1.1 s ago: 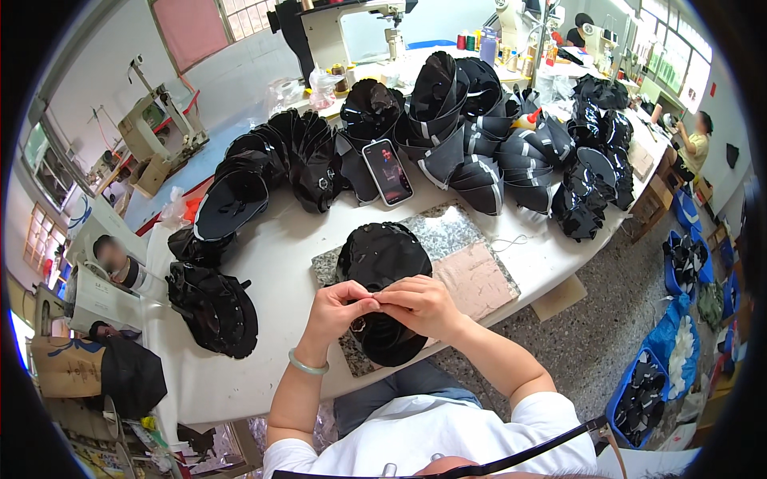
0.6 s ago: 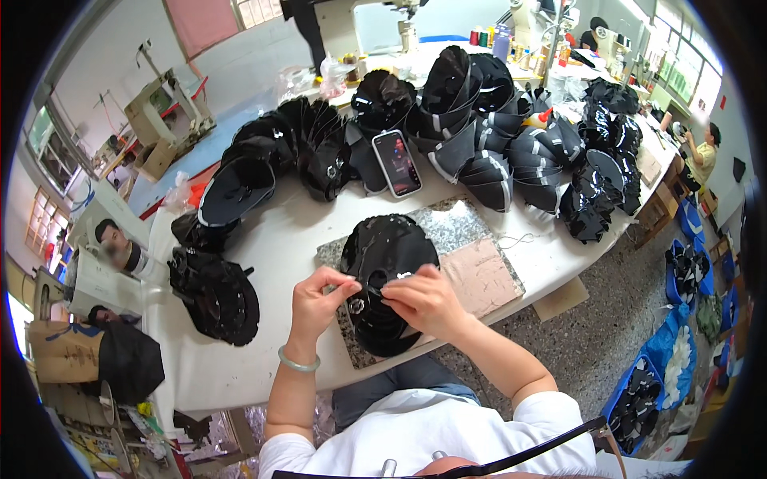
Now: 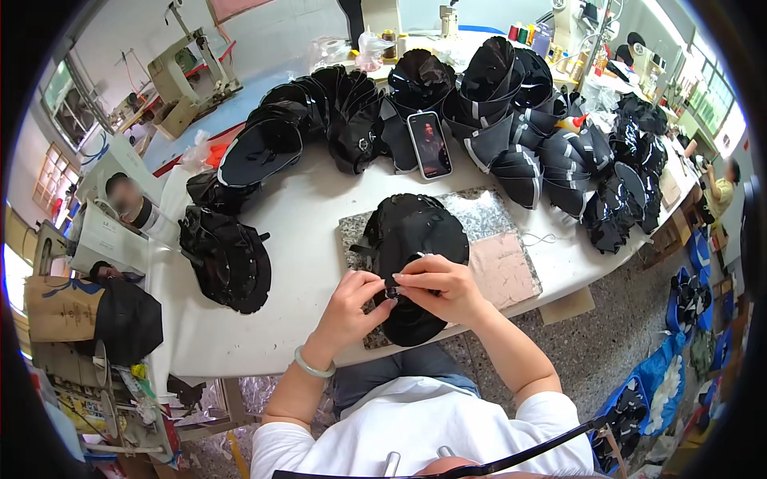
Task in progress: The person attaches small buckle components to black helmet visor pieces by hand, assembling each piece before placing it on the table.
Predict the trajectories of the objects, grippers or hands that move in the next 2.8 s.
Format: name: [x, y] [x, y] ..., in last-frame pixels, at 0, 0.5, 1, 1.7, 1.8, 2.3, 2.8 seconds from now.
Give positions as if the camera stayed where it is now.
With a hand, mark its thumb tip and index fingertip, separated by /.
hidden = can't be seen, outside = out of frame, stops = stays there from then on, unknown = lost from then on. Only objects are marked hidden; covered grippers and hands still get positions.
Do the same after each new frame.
right hand: [406, 291]/[400, 280] [404, 295]/[410, 289] [397, 304]/[400, 296] [394, 306]/[392, 298] [394, 306]/[391, 298] stops

